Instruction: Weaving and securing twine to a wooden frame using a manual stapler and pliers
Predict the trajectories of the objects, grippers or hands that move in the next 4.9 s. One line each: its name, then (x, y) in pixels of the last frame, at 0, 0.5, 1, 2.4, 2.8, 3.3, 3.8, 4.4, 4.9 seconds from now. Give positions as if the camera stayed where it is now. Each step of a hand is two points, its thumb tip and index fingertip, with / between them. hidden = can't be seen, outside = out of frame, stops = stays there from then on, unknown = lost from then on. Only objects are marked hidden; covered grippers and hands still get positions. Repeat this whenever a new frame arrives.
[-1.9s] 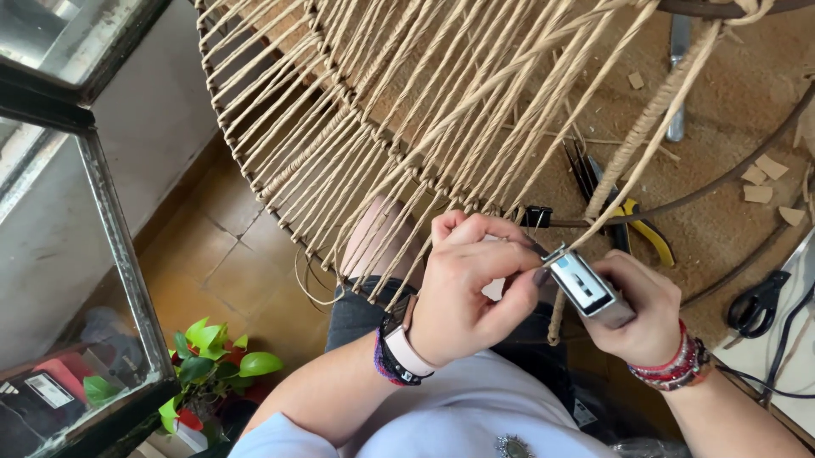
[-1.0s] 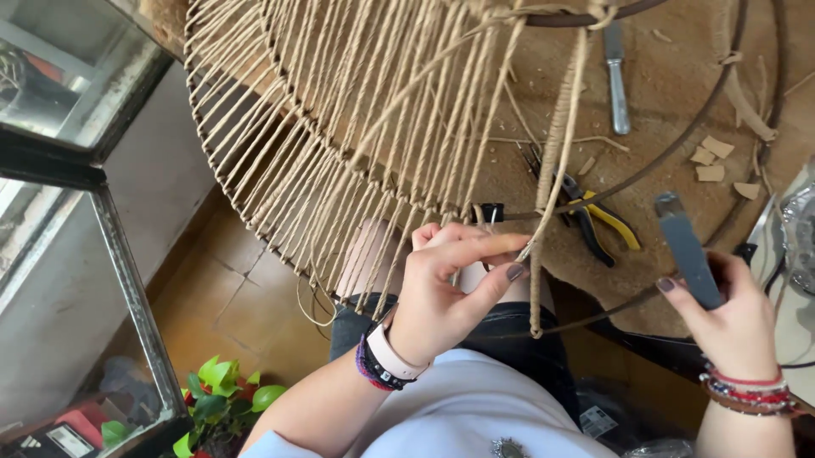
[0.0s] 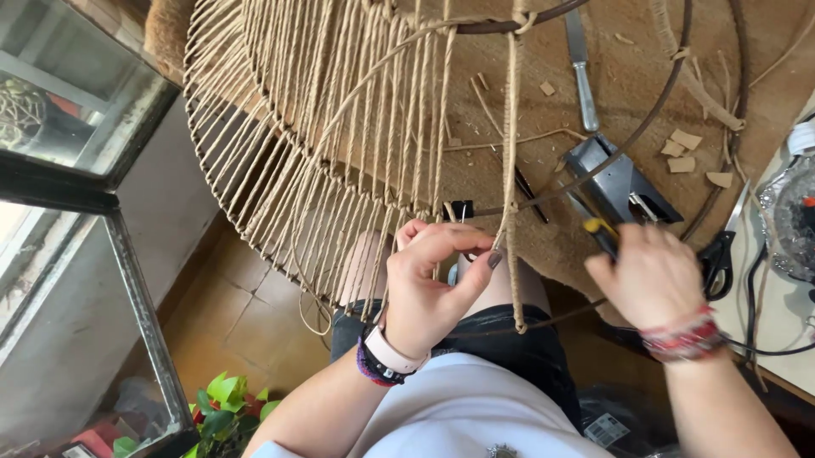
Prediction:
yellow and black pliers: (595, 228) (575, 291) (572, 289) (549, 293) (557, 285) (561, 265) (562, 262) (570, 255) (590, 249)
left hand: (497, 255)/(492, 250) (496, 242)/(499, 252) (492, 235)/(496, 253) (480, 251)/(478, 250) (478, 255)/(477, 250) (474, 257)/(471, 252) (483, 239)/(483, 241) (486, 234)/(481, 246) (512, 240)/(504, 250)
right hand: (593, 247)/(620, 242) (595, 326)/(593, 275) (592, 325)/(596, 278) (571, 332)/(528, 324) (576, 312)/(542, 315) (588, 285)/(566, 249) (597, 281)/(572, 242) (621, 239)/(589, 212) (592, 271)/(620, 267)

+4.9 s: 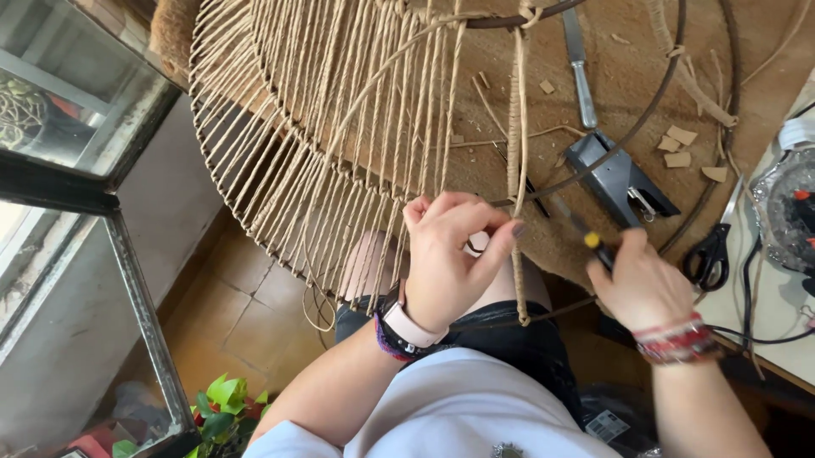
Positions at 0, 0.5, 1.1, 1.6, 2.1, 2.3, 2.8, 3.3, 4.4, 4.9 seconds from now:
yellow and black pliers: (591, 240) (543, 151) (565, 183) stops
black tweezers: (534, 195) (534, 195) (594, 245) (548, 300) (534, 284) (532, 279) (542, 269) (519, 241) (516, 237) (510, 238)
left hand: (519, 225)/(511, 236) (493, 247)/(498, 229) (486, 245)/(509, 223) (490, 253)/(493, 238) (494, 253)/(498, 234) (495, 253)/(498, 234) (493, 238)/(505, 236) (488, 235)/(496, 234) (484, 236)/(494, 233) (481, 238)/(491, 235)
right hand: (593, 263)/(620, 258) (524, 196)/(528, 167) (619, 261)/(625, 235) (574, 289)/(577, 278) (561, 287)/(560, 273) (561, 286)/(557, 272) (566, 279)/(554, 262) (557, 275)/(554, 260) (558, 266)/(546, 255) (551, 266)/(543, 256)

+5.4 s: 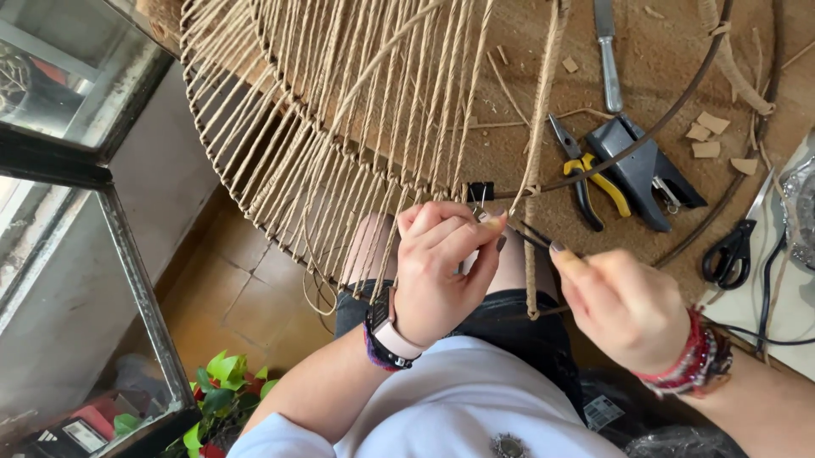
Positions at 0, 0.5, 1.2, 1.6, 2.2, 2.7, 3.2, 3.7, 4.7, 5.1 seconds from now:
gray metal stapler: (642, 169) (642, 169) (642, 169) (642, 169) (642, 169) (642, 169) (642, 169) (642, 169) (680, 188) (671, 234)
black tweezers: (535, 238) (533, 239) (540, 250) (533, 249) (572, 263) (568, 263) (555, 246) (577, 178) hidden hidden
working strand of twine: (536, 114) (538, 114) (539, 115) (536, 115) (545, 119) (546, 123) (554, 121) (550, 126) (545, 122) (531, 119)
left hand: (495, 231)/(506, 226) (495, 234)/(504, 228) (496, 234)/(504, 234) (497, 231)/(496, 240) (500, 238)/(498, 219) (511, 236)/(509, 225) (519, 228)/(516, 233) (527, 235)/(524, 227) (525, 237)/(522, 239) (488, 240)/(488, 246)
right hand: (566, 267)/(561, 252) (565, 269)/(562, 251) (566, 273)/(550, 253) (560, 273)/(546, 256) (570, 262)/(566, 247) (567, 270)/(563, 253) (584, 266)/(578, 255) (579, 211)/(571, 184) (704, 204)/(660, 209) (606, 271)/(597, 234)

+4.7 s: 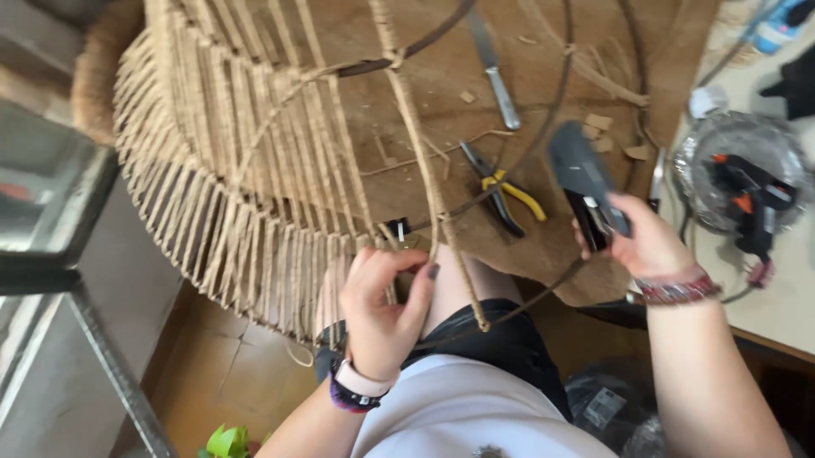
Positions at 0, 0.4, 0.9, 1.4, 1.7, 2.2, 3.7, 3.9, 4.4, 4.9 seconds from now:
gray metal stapler: (587, 186) (558, 237) (449, 277) (431, 274) (430, 273) (431, 273) (558, 167) (540, 159) (535, 166) (535, 166)
yellow and black pliers: (497, 184) (497, 184) (497, 184) (497, 184) (497, 184) (497, 184) (497, 184) (497, 184) (499, 184) (518, 195)
working strand of twine: (422, 165) (404, 167) (395, 167) (392, 169) (394, 165) (397, 164) (429, 164) stops
left hand: (428, 265)/(428, 268) (393, 276)/(397, 281) (371, 276)/(377, 279) (362, 275)/(371, 274) (363, 274)/(370, 272) (368, 273)/(375, 272) (434, 270)/(430, 256) (437, 268)/(431, 257) (439, 258)/(438, 266) (437, 258)/(435, 268)
right hand: (610, 195)/(579, 206) (525, 277)/(510, 245) (474, 299)/(463, 254) (459, 301)/(450, 254) (458, 297)/(450, 255) (460, 296)/(455, 257) (559, 195)/(602, 163) (548, 190)/(586, 154) (525, 233)/(516, 187) (532, 221)/(540, 186)

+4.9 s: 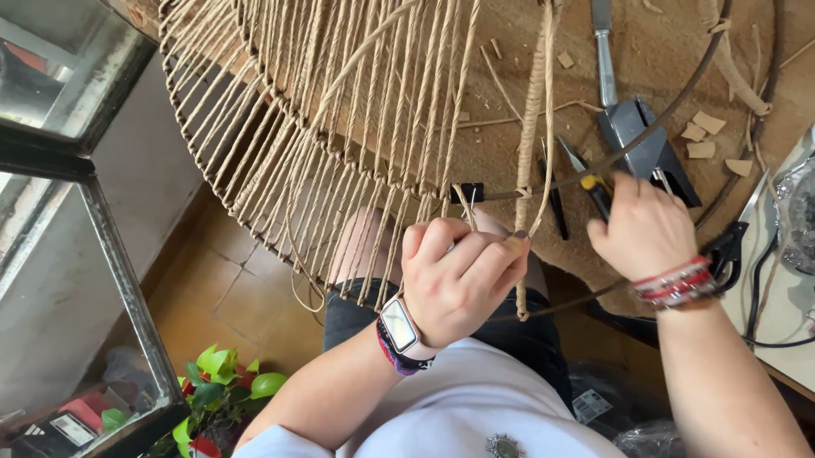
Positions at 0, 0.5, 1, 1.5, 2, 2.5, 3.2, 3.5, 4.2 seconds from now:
gray metal stapler: (644, 149) (644, 149) (644, 149) (644, 149) (644, 149) (644, 149) (644, 149) (657, 147) (752, 243)
yellow and black pliers: (592, 183) (598, 284) (575, 289) (582, 296) (563, 302) (567, 274) (608, 204) (580, 171) (580, 171)
left hand: (521, 236)/(518, 247) (521, 240)/(516, 231) (518, 231)/(516, 243) (516, 235)/(516, 247) (499, 247)/(497, 246) (491, 248)/(491, 248) (497, 248)/(499, 236) (507, 250)/(502, 235) (507, 252)/(506, 247)
right hand: (599, 214)/(617, 178) (612, 314)/(609, 264) (593, 323)/(591, 276) (600, 323)/(589, 284) (582, 342)/(527, 317) (592, 294)/(582, 255) (593, 232)/(629, 215) (622, 183)/(655, 156) (629, 292)/(613, 240)

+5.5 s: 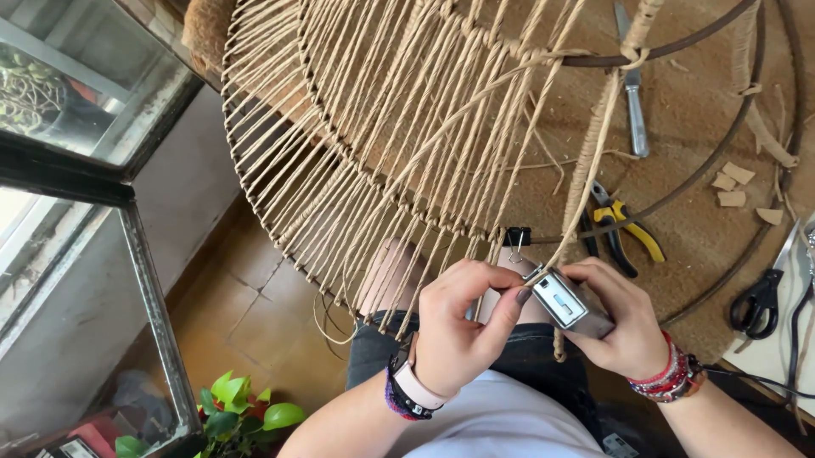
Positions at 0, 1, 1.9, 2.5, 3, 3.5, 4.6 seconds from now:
gray metal stapler: (569, 304) (574, 301) (631, 332) (670, 354) (715, 272) (696, 323) (653, 331)
working strand of twine: (593, 165) (590, 167) (588, 173) (589, 176) (600, 172) (578, 174) (587, 167)
left hand: (521, 289)/(520, 294) (525, 290)/(524, 296) (533, 289)/(535, 297) (558, 294)/(551, 295) (549, 276)/(557, 275) (510, 280)/(515, 299) (551, 271)/(543, 281)
right hand: (557, 325)/(561, 273) (567, 335)/(566, 271) (598, 348)/(596, 295) (600, 340)/(605, 291) (670, 290)/(707, 265) (612, 341)/(588, 306) (607, 331)/(592, 296)

